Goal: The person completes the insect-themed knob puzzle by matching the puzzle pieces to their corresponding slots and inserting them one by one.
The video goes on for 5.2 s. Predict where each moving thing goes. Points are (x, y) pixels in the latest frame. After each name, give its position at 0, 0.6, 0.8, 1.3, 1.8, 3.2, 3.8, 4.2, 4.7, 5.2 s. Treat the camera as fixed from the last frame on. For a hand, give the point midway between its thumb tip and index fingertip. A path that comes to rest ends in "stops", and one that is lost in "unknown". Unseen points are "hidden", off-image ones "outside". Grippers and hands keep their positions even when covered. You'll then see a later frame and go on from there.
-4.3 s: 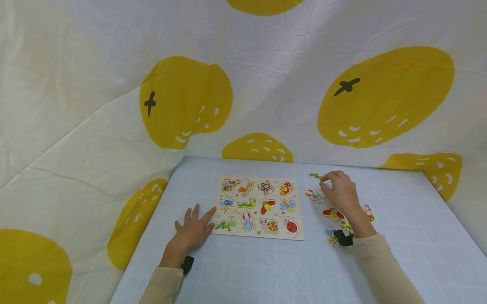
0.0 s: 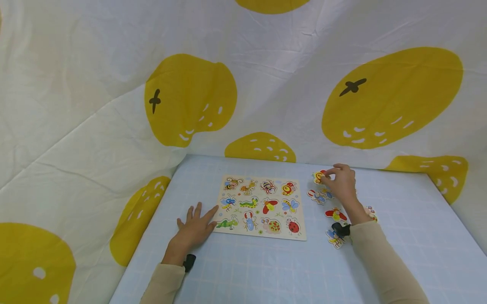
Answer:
yellow and red bee puzzle piece: (320, 177) (303, 178) (296, 180) (289, 185) stops
right hand: (326, 178) (306, 180) (300, 182) (293, 185) (290, 189) (289, 187) (296, 185) (308, 188) (328, 190) (342, 199)

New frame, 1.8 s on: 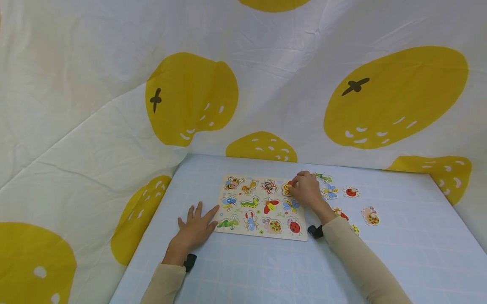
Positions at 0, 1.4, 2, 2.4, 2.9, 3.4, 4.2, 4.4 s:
right hand: (291, 189) (291, 187) (297, 185) (310, 188) (330, 191) (343, 200) (340, 223) (339, 229)

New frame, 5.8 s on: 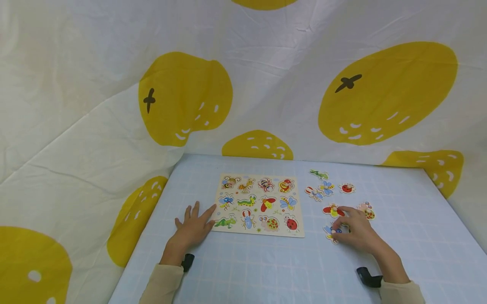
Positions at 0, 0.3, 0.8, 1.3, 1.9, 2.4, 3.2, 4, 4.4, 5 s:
blue dragonfly puzzle piece: (333, 233) (332, 232) (326, 228) (313, 221) (291, 212) (273, 204) (245, 197) (227, 199) (223, 200) (223, 201)
right hand: (334, 236) (334, 236) (329, 232) (316, 226) (294, 216) (275, 208) (245, 201) (227, 201) (225, 203) (224, 204)

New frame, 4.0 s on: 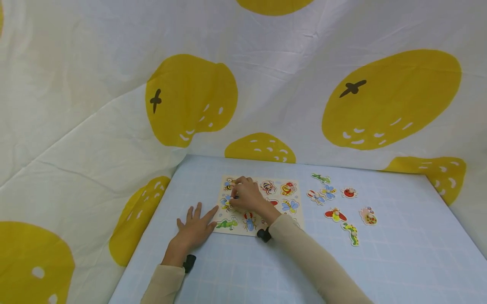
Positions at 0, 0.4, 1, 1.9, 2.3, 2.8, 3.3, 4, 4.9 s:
right hand: (230, 203) (227, 204) (226, 205) (227, 205) (227, 206) (230, 203) (250, 203) (277, 203) (319, 209)

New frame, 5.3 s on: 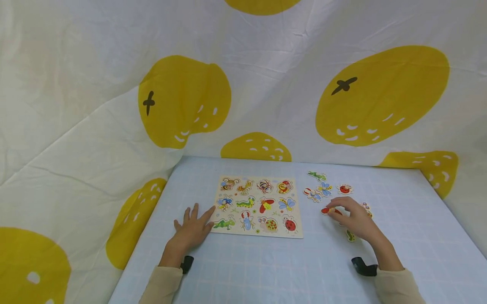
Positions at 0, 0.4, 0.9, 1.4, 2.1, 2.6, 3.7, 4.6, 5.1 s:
green caterpillar puzzle piece: (351, 236) (351, 236) (351, 236) (349, 229) (348, 229) (347, 229) (340, 226) (311, 214) (294, 205)
right hand: (329, 212) (342, 219) (349, 226) (350, 230) (350, 233) (350, 232) (343, 229) (313, 216) (294, 208)

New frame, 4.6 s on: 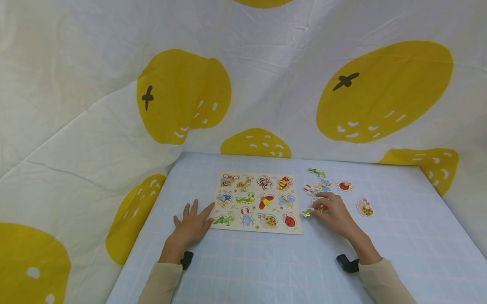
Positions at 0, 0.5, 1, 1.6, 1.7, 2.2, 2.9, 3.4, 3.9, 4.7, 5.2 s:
green caterpillar puzzle piece: (310, 211) (294, 202) (275, 195) (255, 191) (254, 191) (246, 195) (243, 200) stops
right hand: (312, 213) (294, 205) (277, 197) (256, 193) (255, 193) (245, 196) (243, 201) (243, 203) (245, 197) (269, 195) (289, 197)

